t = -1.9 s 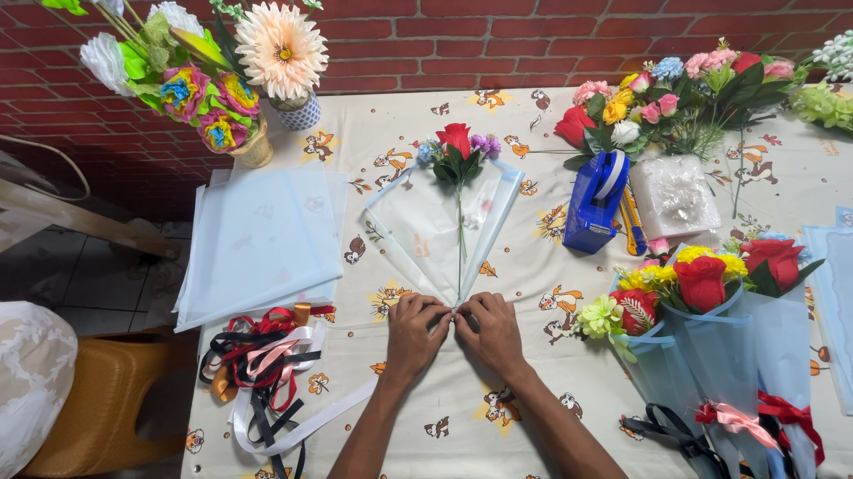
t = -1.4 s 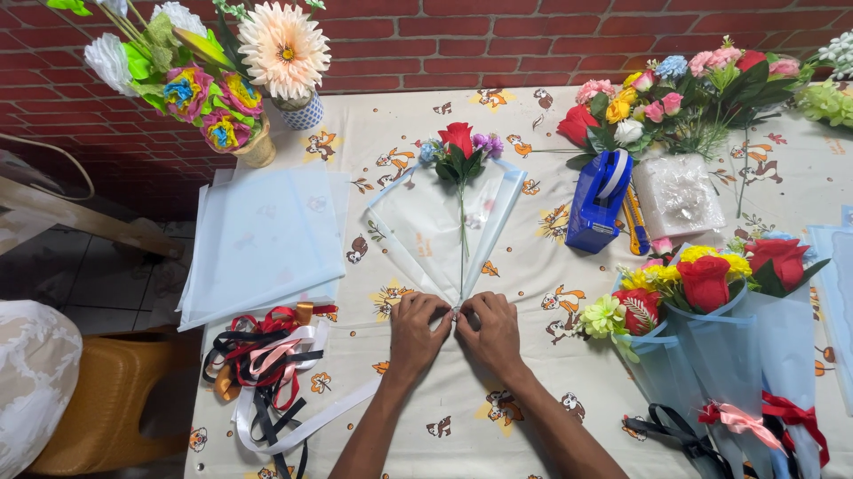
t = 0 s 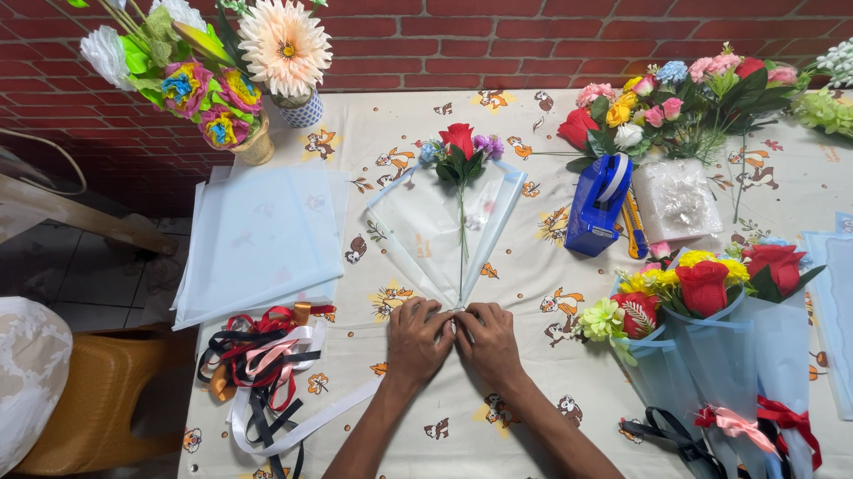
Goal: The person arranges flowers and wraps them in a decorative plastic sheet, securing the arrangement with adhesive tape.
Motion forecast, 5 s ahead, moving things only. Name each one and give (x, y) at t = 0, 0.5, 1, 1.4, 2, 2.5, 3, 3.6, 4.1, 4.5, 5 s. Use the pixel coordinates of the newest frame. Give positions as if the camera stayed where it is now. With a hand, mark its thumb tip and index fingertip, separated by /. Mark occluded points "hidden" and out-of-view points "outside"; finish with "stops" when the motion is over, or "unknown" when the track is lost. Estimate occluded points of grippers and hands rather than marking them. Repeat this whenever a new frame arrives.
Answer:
left hand: (450, 324)/(452, 316) (438, 320)/(439, 315) (444, 324)/(450, 313) (447, 327)/(453, 313) (448, 328)/(452, 311) (447, 327)/(453, 310) (445, 289)/(432, 261) (412, 254)/(405, 228) (415, 252)/(398, 218) (415, 251)/(394, 211) (418, 252)/(387, 204)

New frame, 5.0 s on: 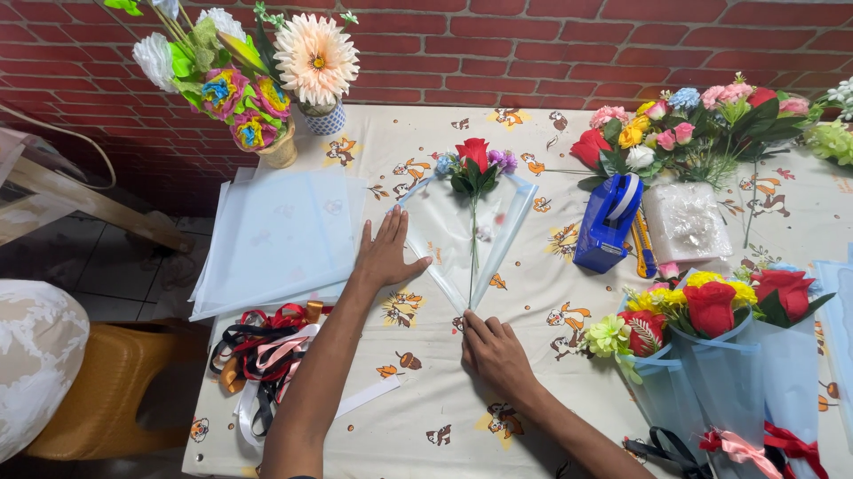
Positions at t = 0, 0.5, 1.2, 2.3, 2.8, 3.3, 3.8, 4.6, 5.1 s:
left hand: (431, 259)/(403, 212) (432, 260)/(404, 211) (433, 264)/(404, 210) (420, 247)/(405, 218) (394, 217)/(403, 201) (453, 308)/(457, 301) (456, 335)/(464, 317) (458, 347)/(468, 322) (456, 352)/(467, 326)
right hand: (466, 340)/(467, 328) (467, 339)/(466, 323) (466, 340)/(464, 324) (466, 338)/(467, 328) (469, 338)/(469, 327) (467, 339)/(464, 324) (469, 341)/(464, 322) (488, 337)/(478, 327) (487, 332)/(481, 319)

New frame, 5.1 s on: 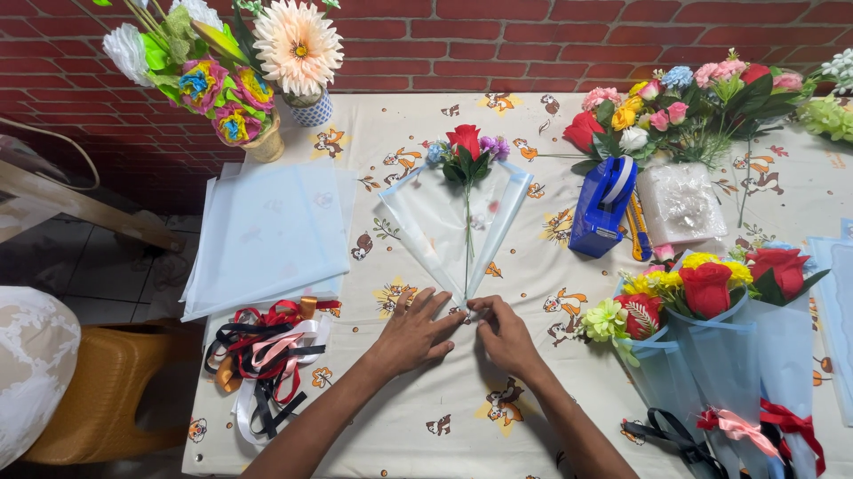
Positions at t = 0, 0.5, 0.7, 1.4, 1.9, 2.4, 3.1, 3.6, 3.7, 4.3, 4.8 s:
piece of clear adhesive tape: hidden hidden hidden (601, 234) (605, 240) (473, 275) (447, 283) hidden hidden hidden hidden
right hand: (482, 322)/(476, 309) (612, 240)/(624, 231) (612, 226)/(618, 228) (603, 226)/(600, 231) (601, 247)/(603, 247) (489, 298)/(476, 276) (471, 298)/(456, 289) (472, 306)/(449, 293) (472, 308)/(449, 294) (465, 298)/(461, 273) (464, 299)/(468, 269)

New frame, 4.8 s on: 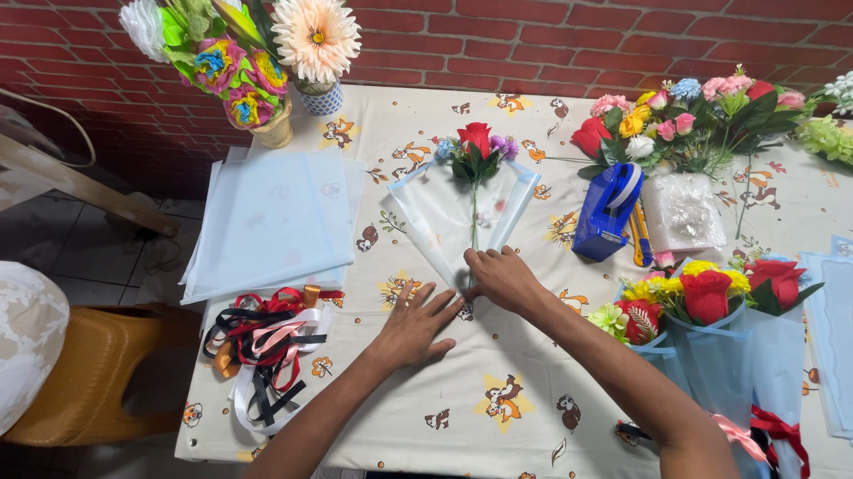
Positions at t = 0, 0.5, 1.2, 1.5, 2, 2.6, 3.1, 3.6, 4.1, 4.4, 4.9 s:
left hand: (454, 342)/(463, 303) (457, 340)/(464, 301) (463, 336)/(468, 296) (464, 336)/(469, 296) (464, 335)/(469, 295) (465, 335)/(470, 294) (476, 308)/(468, 290) (470, 299)/(468, 288) (470, 296)/(469, 284) stops
right hand: (469, 297)/(474, 267) (472, 290)/(473, 260) (478, 296)/(476, 293) (485, 287)/(481, 286) (486, 286)/(483, 285) (481, 292)/(481, 293) (491, 285)/(486, 283) (482, 290)/(477, 278) (471, 288)/(475, 277) (470, 288)/(474, 288) (476, 288)/(470, 291)

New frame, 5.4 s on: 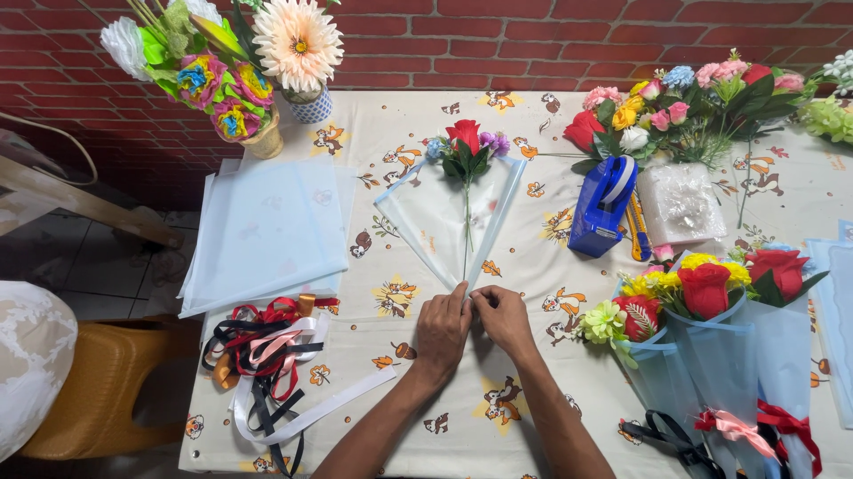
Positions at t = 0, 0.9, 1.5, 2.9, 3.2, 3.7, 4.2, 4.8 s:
left hand: (468, 301)/(466, 283) (456, 303)/(463, 310) (472, 298)/(471, 302) (472, 306)/(475, 313) (462, 310)/(465, 323) (445, 277)/(433, 252) (428, 256)/(405, 222) (434, 257)/(402, 214)
right hand: (474, 294)/(471, 297) (477, 293)/(474, 297) (473, 291)/(472, 300) (477, 294)/(476, 302) (488, 292)/(490, 307) (467, 306)/(467, 301) (466, 317)/(465, 306) (497, 311)/(503, 318)

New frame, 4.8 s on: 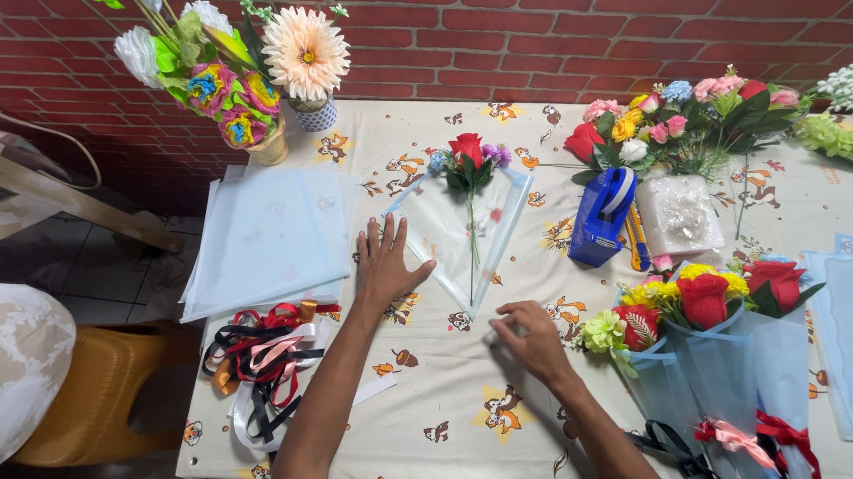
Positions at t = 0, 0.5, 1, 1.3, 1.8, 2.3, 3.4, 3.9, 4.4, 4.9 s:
piece of clear adhesive tape: hidden hidden (602, 242) (606, 250) (615, 268) (456, 237) hidden hidden hidden hidden
right hand: (495, 318)/(502, 325) (604, 235)/(608, 236) (603, 237)/(601, 243) (599, 253)/(599, 256) (601, 261)/(602, 257) (461, 257)/(454, 227) (410, 225)/(401, 203) (415, 223)/(418, 197) (415, 220)/(419, 197) (423, 215)/(423, 201)

